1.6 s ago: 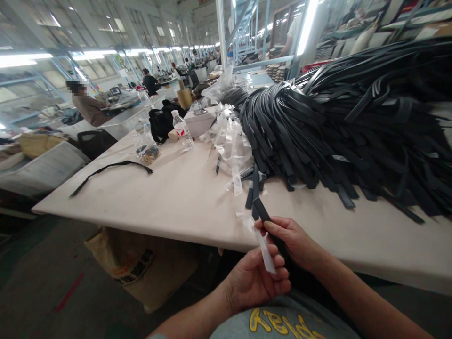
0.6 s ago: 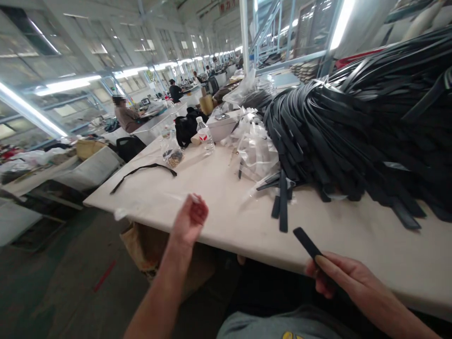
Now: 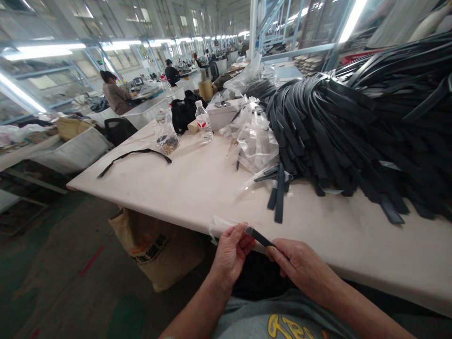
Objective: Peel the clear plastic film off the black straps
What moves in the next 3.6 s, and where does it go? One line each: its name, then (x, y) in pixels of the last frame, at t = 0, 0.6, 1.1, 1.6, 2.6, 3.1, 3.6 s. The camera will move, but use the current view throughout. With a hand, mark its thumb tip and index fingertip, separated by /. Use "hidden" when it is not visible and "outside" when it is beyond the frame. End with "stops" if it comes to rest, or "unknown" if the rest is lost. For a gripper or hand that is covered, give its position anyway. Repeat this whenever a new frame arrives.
black strap: (266, 242) (257, 256) (240, 250) (240, 252) (257, 271) (247, 273) (202, 286)
clear plastic film sleeve: (220, 227) (227, 245) (225, 247) (225, 248) (248, 267) (238, 268) (198, 281)
left hand: (243, 225)/(243, 227) (237, 247)/(241, 250) (241, 249)/(245, 250) (232, 246)/(235, 247) (225, 250)/(229, 251) (194, 248)/(204, 243) (178, 223)/(181, 216)
right hand: (270, 247)/(276, 264) (263, 254)/(252, 240) (255, 252)/(245, 240) (246, 254)/(240, 239) (276, 278)/(258, 285) unknown

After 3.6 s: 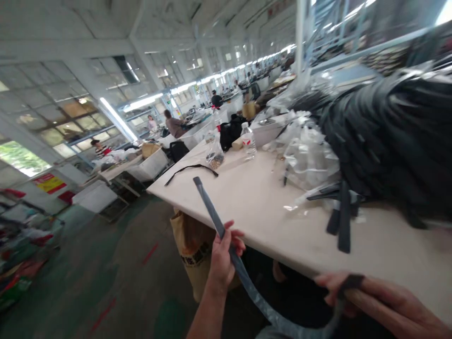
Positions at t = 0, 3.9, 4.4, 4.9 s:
black strap: hidden outside (436, 255) (388, 250)
clear plastic film sleeve: hidden hidden (313, 192) (337, 222)
left hand: (228, 229)/(230, 223) (413, 302)/(405, 297) (302, 201)/(302, 207) (341, 260)/(342, 270)
right hand: (340, 278)/(325, 279) outside unknown

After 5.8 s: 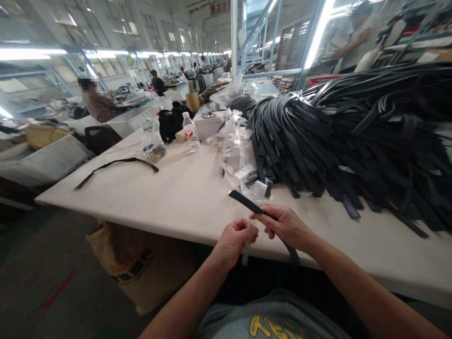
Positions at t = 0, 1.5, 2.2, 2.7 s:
black strap: (266, 216) (285, 200) (262, 244) (254, 243)
clear plastic film sleeve: (249, 202) (254, 190) (169, 204) (169, 208)
left hand: (259, 229)/(251, 232) (219, 202)/(221, 210) (215, 212)/(216, 214) (224, 220)/(225, 223)
right hand: (254, 215)/(252, 222) (273, 191)/(265, 195) (267, 248)/(274, 270) (256, 246)/(264, 264)

